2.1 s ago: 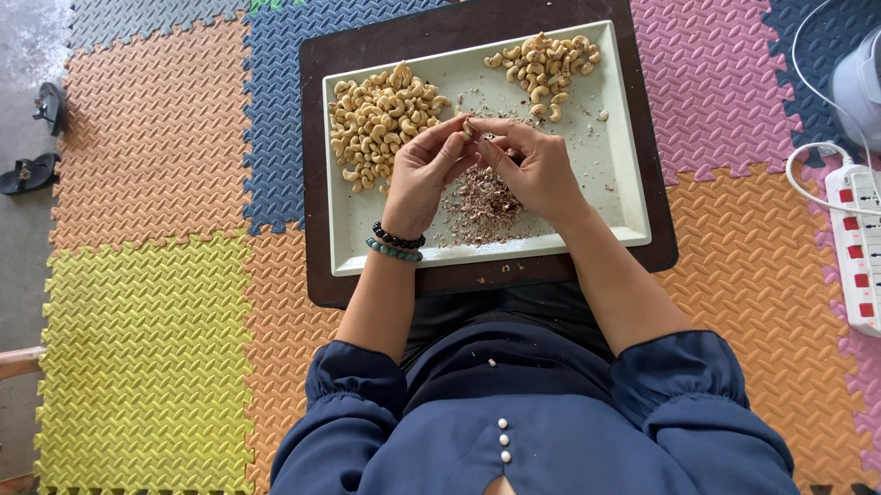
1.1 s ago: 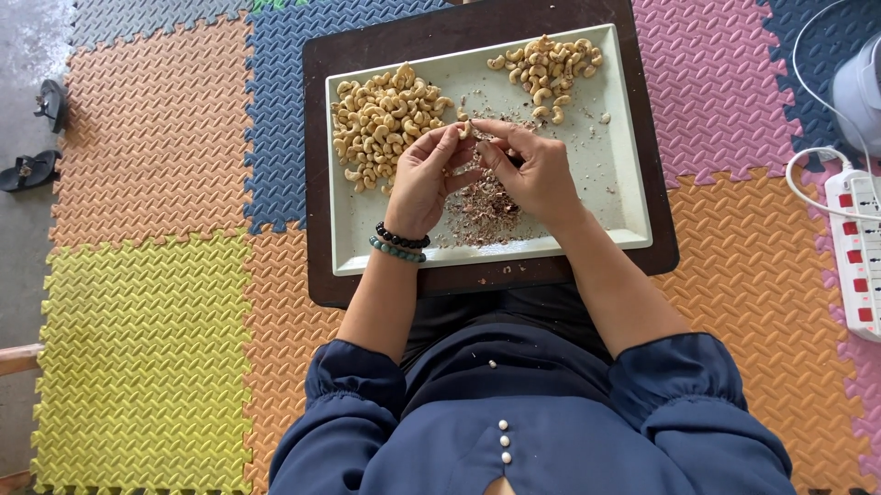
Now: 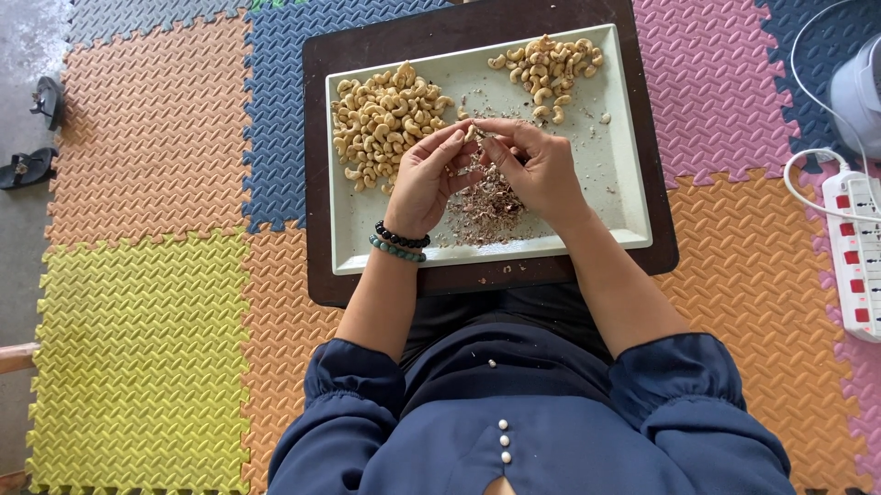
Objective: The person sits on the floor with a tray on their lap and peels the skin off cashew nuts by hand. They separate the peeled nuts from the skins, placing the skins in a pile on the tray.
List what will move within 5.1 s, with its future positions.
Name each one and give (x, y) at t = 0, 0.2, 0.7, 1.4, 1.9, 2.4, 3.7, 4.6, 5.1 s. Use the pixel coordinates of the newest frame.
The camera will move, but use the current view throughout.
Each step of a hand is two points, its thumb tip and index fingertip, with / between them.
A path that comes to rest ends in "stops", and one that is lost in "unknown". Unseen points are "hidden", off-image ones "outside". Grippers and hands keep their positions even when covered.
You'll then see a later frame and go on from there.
small black-handled knife: (512, 151) (512, 150) (508, 157) (511, 153) (512, 152) (509, 148) (511, 160) (549, 126) (546, 116)
cashew nut: (471, 132) (471, 133) (466, 131) (468, 126) (468, 127) (465, 125) (469, 136) (504, 133) (465, 129)
left hand: (460, 134)/(469, 122) (461, 134)/(472, 123) (459, 133)/(470, 124) (465, 136)/(467, 113) (470, 135)/(464, 114) (462, 130)/(465, 117) (459, 141)/(475, 115) (495, 151)/(496, 119) (462, 139)/(470, 114)
right hand: (481, 137)/(473, 123) (481, 134)/(472, 123) (475, 140)/(464, 130) (482, 138)/(473, 120) (484, 135)/(472, 124) (480, 138)/(473, 122) (480, 154)/(471, 130) (508, 143)/(527, 66) (536, 109)/(542, 70)

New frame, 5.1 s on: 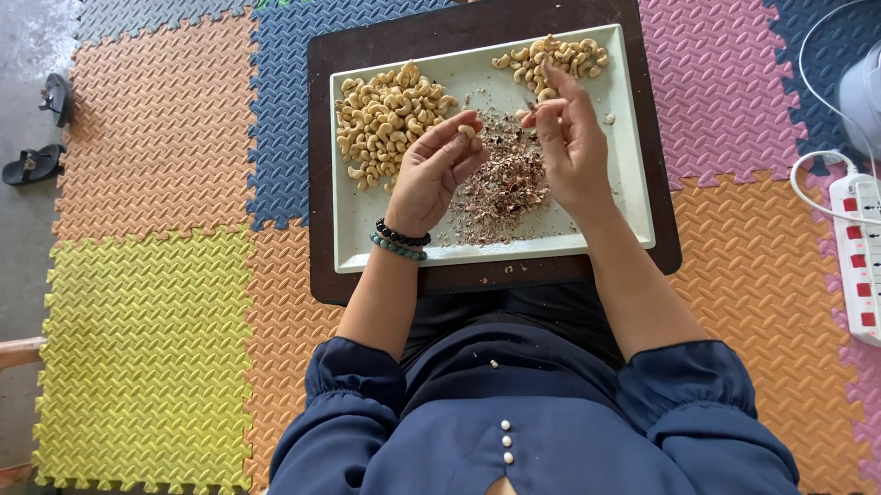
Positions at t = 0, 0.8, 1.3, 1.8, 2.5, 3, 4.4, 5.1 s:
small black-handled knife: (548, 118) (578, 124) (548, 135) (511, 148) (521, 139) (514, 147) stops
cashew nut: (522, 115) (527, 112) (464, 116) (473, 122) (482, 127) (471, 125) (469, 129) (471, 132)
right hand: (539, 112)/(545, 72) (524, 118)/(519, 62) (491, 131)/(483, 107) (479, 136)/(476, 120) (496, 125)/(487, 109) (483, 135)/(478, 125) stops

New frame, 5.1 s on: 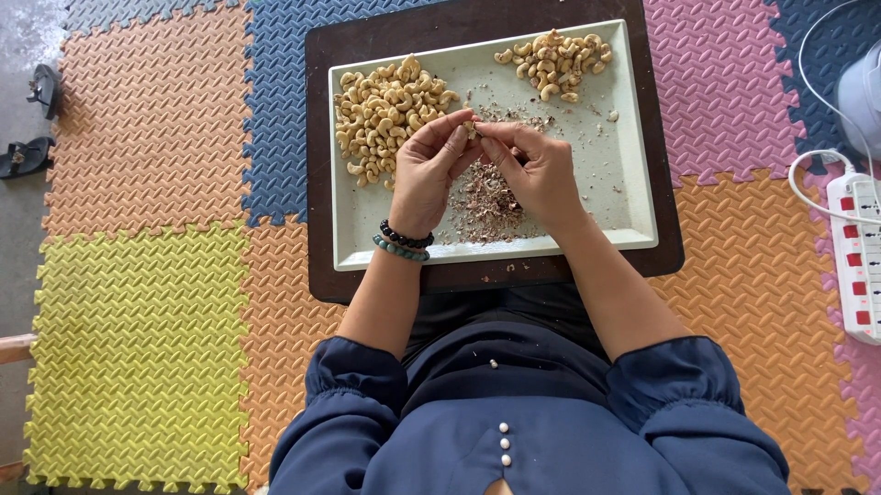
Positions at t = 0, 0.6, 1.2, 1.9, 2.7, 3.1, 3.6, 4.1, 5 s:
small black-handled knife: (513, 150) (517, 145) (518, 142) (511, 146) (624, 116) (625, 122) (524, 133) (520, 152) (525, 149)
cashew nut: hidden hidden hidden hidden hidden (565, 100) (494, 135) (475, 127) (481, 127)
left hand: (463, 128)/(467, 111) (462, 129)/(464, 111) (466, 128)/(468, 108) (456, 124)/(466, 125) (483, 142)/(486, 126) (486, 145)/(489, 130) (484, 146)/(491, 131) (476, 132)/(473, 113) (482, 136)/(478, 114)
right hand: (479, 135)/(473, 127) (491, 137)/(482, 119) (495, 130)/(485, 118) (484, 137)/(475, 114) (575, 89)/(550, 47) (563, 104)/(563, 44) (488, 148)/(510, 74) (483, 138)/(477, 121) (498, 130)/(485, 121)

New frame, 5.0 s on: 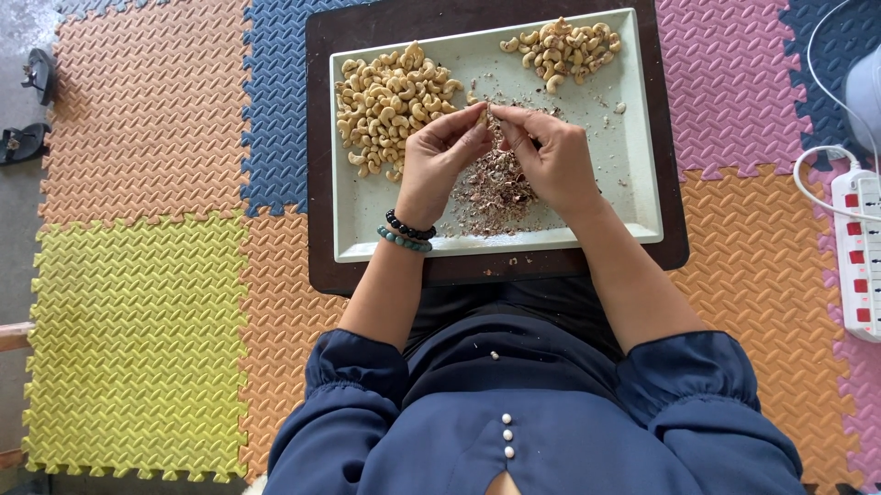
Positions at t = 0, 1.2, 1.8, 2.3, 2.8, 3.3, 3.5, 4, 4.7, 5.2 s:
left hand: (487, 126)/(482, 103) (474, 123)/(483, 107) (475, 123)/(482, 113) (475, 122)/(481, 103) (474, 126)/(479, 108) (471, 122)/(475, 107) (471, 121)/(476, 107) (468, 111)/(478, 125) stops

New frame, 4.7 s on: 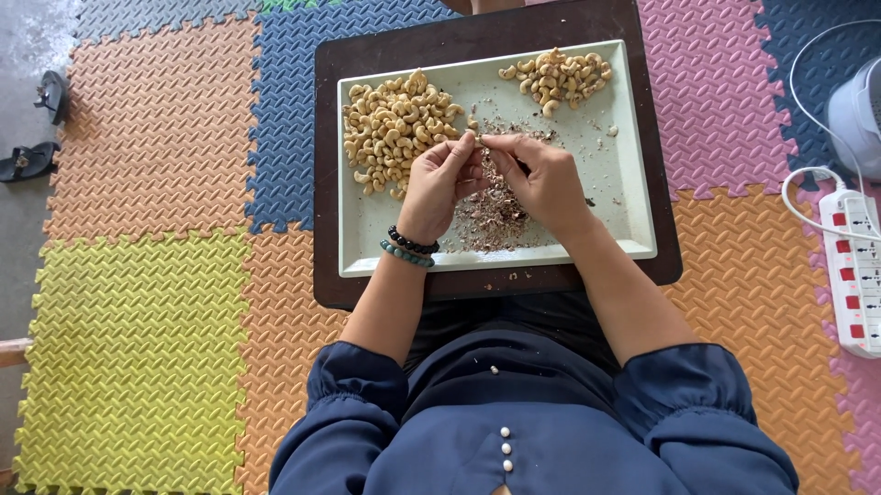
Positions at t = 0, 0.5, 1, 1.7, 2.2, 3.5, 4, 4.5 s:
small black-handled knife: (520, 162) (518, 157) (518, 157) (518, 158) (520, 164) (526, 129) (524, 147) (525, 150)
left hand: (469, 135)/(477, 152) (468, 134)/(478, 147) (469, 139)/(482, 154) (469, 140)/(482, 151) (471, 143)/(481, 157) (486, 143)/(492, 125) (484, 146)/(478, 120) (486, 151)/(482, 122)
right hand: (490, 148)/(481, 139) (492, 153)/(484, 139) (491, 158)/(485, 143) (493, 155)/(486, 138) (494, 162)/(486, 147) (489, 136)/(504, 83) (495, 147)/(488, 126) (492, 149)/(487, 126)

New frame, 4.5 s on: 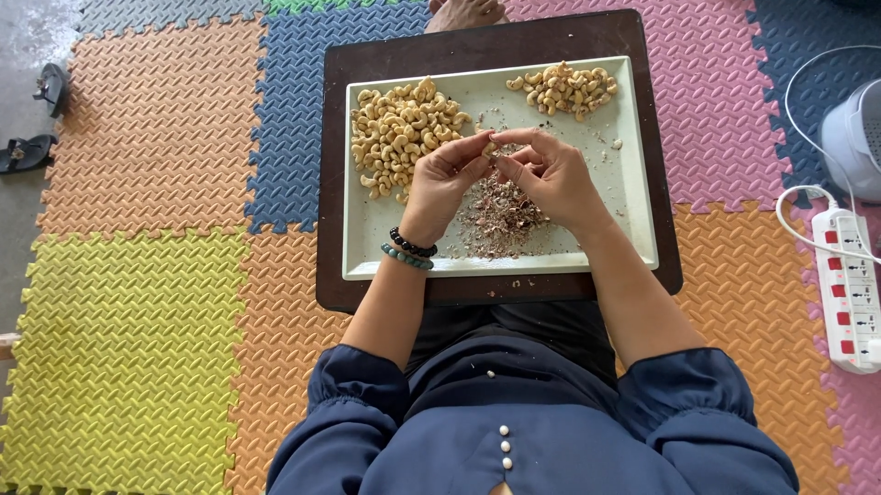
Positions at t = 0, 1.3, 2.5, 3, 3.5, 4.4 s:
small black-handled knife: (527, 161) (532, 163) (648, 108) (597, 114) (537, 146) (526, 160)
cashew nut: hidden hidden (604, 87) (558, 118) (485, 133) (487, 137)
left hand: (488, 160)/(485, 131) (489, 154)/(483, 131) (469, 141)/(450, 108) (497, 160)/(496, 132) (482, 147)/(480, 126) (487, 147)/(482, 132)
right hand: (494, 159)/(491, 136) (501, 147)/(494, 132) (606, 90)/(610, 36) (564, 128)/(572, 70) (511, 135)/(506, 122) (496, 147)/(489, 129)

